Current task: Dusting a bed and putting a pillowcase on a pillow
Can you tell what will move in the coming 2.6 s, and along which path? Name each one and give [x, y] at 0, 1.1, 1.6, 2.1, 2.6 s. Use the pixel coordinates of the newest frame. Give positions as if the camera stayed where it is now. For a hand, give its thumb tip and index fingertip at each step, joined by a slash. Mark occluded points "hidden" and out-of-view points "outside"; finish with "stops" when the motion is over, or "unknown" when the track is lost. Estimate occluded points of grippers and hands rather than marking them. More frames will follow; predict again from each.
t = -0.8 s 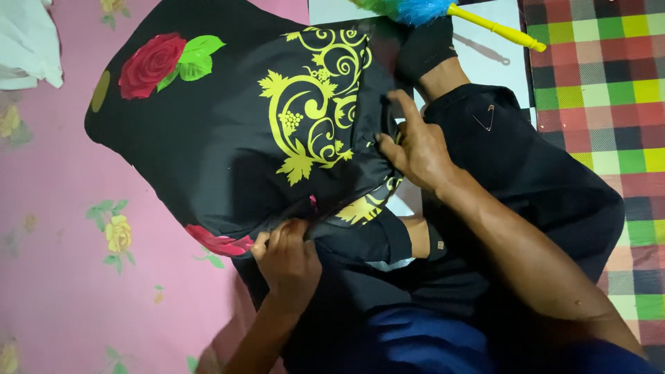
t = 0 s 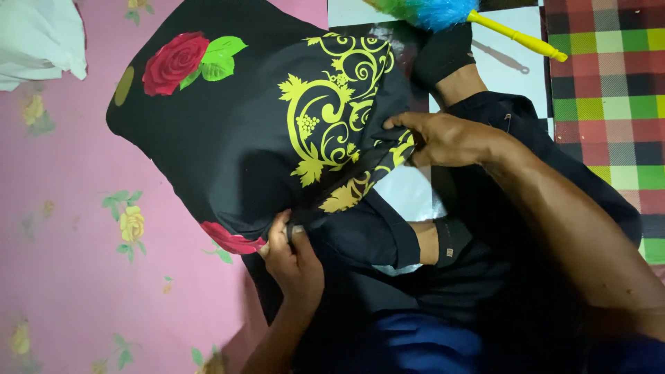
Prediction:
left hand: [295, 230]/[287, 211] [289, 223]/[292, 233] [298, 239]/[267, 235] [324, 194]/[324, 182] [311, 195]/[318, 187]
right hand: [409, 164]/[384, 129] [375, 109]/[393, 91] [376, 117]/[383, 98] [378, 117]/[385, 102] [389, 128]/[416, 84]

